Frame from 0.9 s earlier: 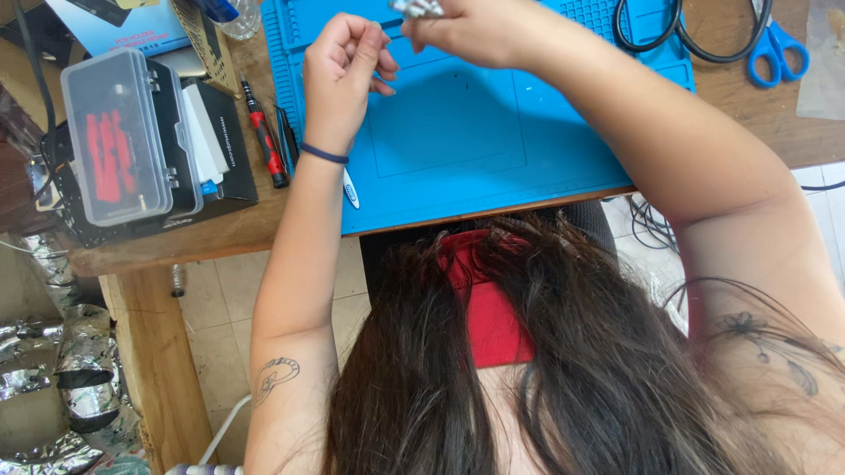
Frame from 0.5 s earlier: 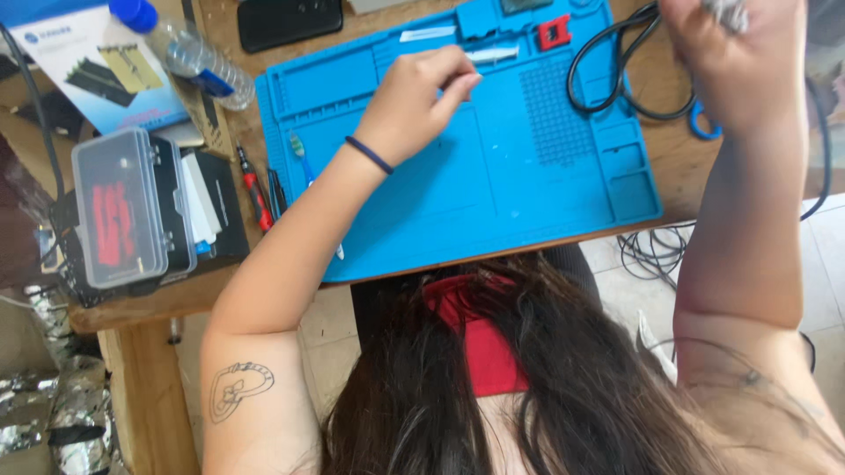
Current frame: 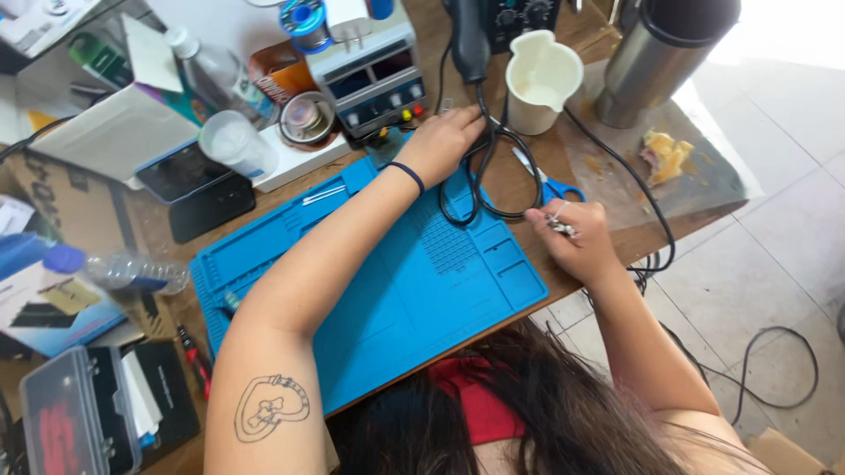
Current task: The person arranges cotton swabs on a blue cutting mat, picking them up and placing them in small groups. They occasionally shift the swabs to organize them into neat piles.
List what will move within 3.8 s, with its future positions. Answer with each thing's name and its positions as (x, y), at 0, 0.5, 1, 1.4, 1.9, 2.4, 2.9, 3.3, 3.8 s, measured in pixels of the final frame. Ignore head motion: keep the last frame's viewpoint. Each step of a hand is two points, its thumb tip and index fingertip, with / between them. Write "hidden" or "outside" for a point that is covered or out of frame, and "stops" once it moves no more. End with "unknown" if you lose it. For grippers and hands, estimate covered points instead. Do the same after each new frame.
bunch of used cotton swabs: (561, 226) (579, 201) (571, 201) (578, 199) (525, 216) (448, 262) (298, 358) (326, 326) (344, 340)
single white cotton swab: hidden hidden (476, 110) (481, 116) (506, 204) hidden hidden hidden hidden
left hand: (472, 143)/(490, 121) (477, 118)/(474, 113) (475, 117)/(473, 96) (458, 102)/(477, 87) (496, 275)/(496, 264) (387, 320)/(371, 278) (292, 318)/(324, 274) (318, 301)/(334, 277) (326, 313)/(349, 292)
right hand: (530, 220)/(541, 236) (550, 187)/(579, 222) (544, 190)/(567, 221) (552, 185)/(545, 210) (505, 215)/(510, 239) (416, 252)/(426, 269) (272, 369)/(284, 366) (286, 343)/(294, 342) (299, 336)/(337, 333)

